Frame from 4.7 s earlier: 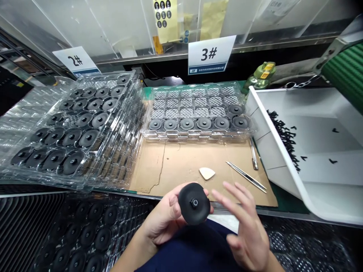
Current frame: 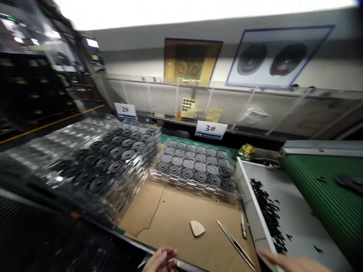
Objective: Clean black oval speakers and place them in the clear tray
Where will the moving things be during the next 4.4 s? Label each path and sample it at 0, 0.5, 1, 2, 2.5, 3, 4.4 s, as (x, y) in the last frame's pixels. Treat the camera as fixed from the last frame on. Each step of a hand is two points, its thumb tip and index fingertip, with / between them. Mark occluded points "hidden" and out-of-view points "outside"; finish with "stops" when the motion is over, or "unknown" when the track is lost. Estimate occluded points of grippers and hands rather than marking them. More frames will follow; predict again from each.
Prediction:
black oval speaker: (349, 182) (356, 187) (337, 172) (168, 242) (177, 216) (177, 236) (176, 254)
cream wedge-shaped sponge: (197, 228) (197, 228) (197, 228) (197, 228) (193, 210) (177, 254) (210, 234)

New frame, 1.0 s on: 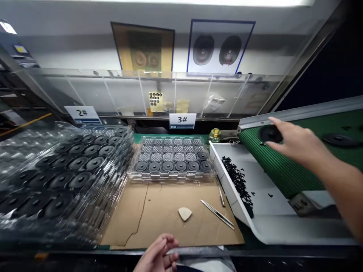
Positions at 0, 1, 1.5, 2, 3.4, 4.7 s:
black oval speaker: (271, 134) (156, 238) (161, 210) (162, 229) (162, 247) (175, 248)
cream wedge-shaped sponge: (185, 214) (185, 214) (176, 199) (163, 246) (196, 215) (169, 223)
right hand: (265, 144)/(268, 123) (187, 214)/(186, 206) (174, 201)/(171, 194) (169, 231)/(160, 221) (189, 215)/(187, 211) (175, 244)/(166, 233)

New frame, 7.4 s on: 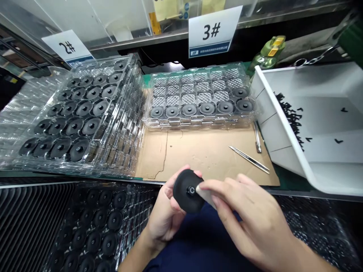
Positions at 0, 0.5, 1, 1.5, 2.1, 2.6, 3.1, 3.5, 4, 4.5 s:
black oval speaker: (189, 190) (184, 198) (194, 206) (178, 193) (170, 185) (174, 192) (183, 197) (178, 197) (176, 187) (198, 185)
cream wedge-shaped sponge: (205, 194) (210, 179) (181, 182) (208, 160) (178, 208) (206, 187) (229, 174) (212, 167) (203, 163) (205, 162)
left hand: (184, 204)/(185, 169) (169, 195)/(189, 178) (189, 198)/(197, 183) (165, 196)/(181, 174) (177, 193)/(176, 166) (165, 204)/(173, 170) (184, 203)/(184, 173) (165, 194)/(182, 183) (157, 179)/(181, 171) (207, 200)/(177, 163)
right hand: (212, 204)/(195, 195) (210, 177)/(202, 172) (213, 191)/(199, 179) (207, 163)/(201, 159) (181, 205)/(166, 197) (212, 190)/(201, 179) (225, 182)/(214, 169) (190, 174)/(176, 169) (206, 163)/(202, 156) (216, 181)/(212, 168)

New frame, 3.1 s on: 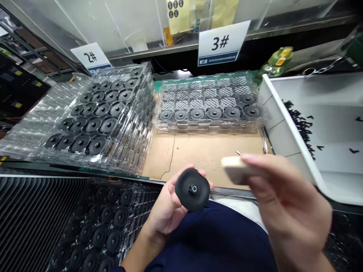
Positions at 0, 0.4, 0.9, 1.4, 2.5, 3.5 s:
black oval speaker: (192, 190) (187, 191) (185, 181) (205, 183) (240, 199) (228, 191)
cream wedge-shaped sponge: (238, 170) (220, 166) (210, 165) stops
left hand: (193, 194)/(193, 168) (175, 187)/(190, 179) (168, 173)/(191, 168) (215, 198)/(188, 158) (259, 222)/(230, 163) (241, 219)/(225, 161)
right hand: (233, 176)/(224, 163) (199, 169)/(186, 165) (213, 164)/(209, 157) (223, 182)/(219, 168) (256, 205)/(233, 189) (244, 198)/(247, 191)

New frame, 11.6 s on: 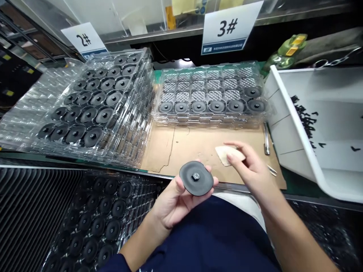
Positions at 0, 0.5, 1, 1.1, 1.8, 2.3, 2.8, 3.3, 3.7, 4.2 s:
black oval speaker: (196, 178) (193, 183) (192, 193) (190, 188) (195, 182) (197, 183) (192, 186) (188, 179) (194, 170) (195, 178)
cream wedge-shaped sponge: (227, 155) (189, 195) (208, 167) (218, 175) (192, 167) (220, 170) (187, 166) (198, 172) (188, 173) (186, 186)
left hand: (183, 178)/(199, 163) (196, 196)/(198, 159) (185, 199)/(198, 167) (186, 198)/(196, 167) (185, 189)/(192, 168) (192, 191)/(200, 165) (185, 182)/(194, 172) (183, 179)/(190, 163) (195, 187)/(190, 155) (199, 199)/(193, 158)
right hand: (222, 162)/(217, 153) (208, 198)/(190, 189) (217, 172)/(207, 163) (219, 173)/(212, 165) (209, 170)/(199, 160) (217, 174)/(211, 164) (213, 170)/(201, 162) (201, 171)/(188, 164) (200, 188)/(187, 171) (205, 197)/(189, 181)

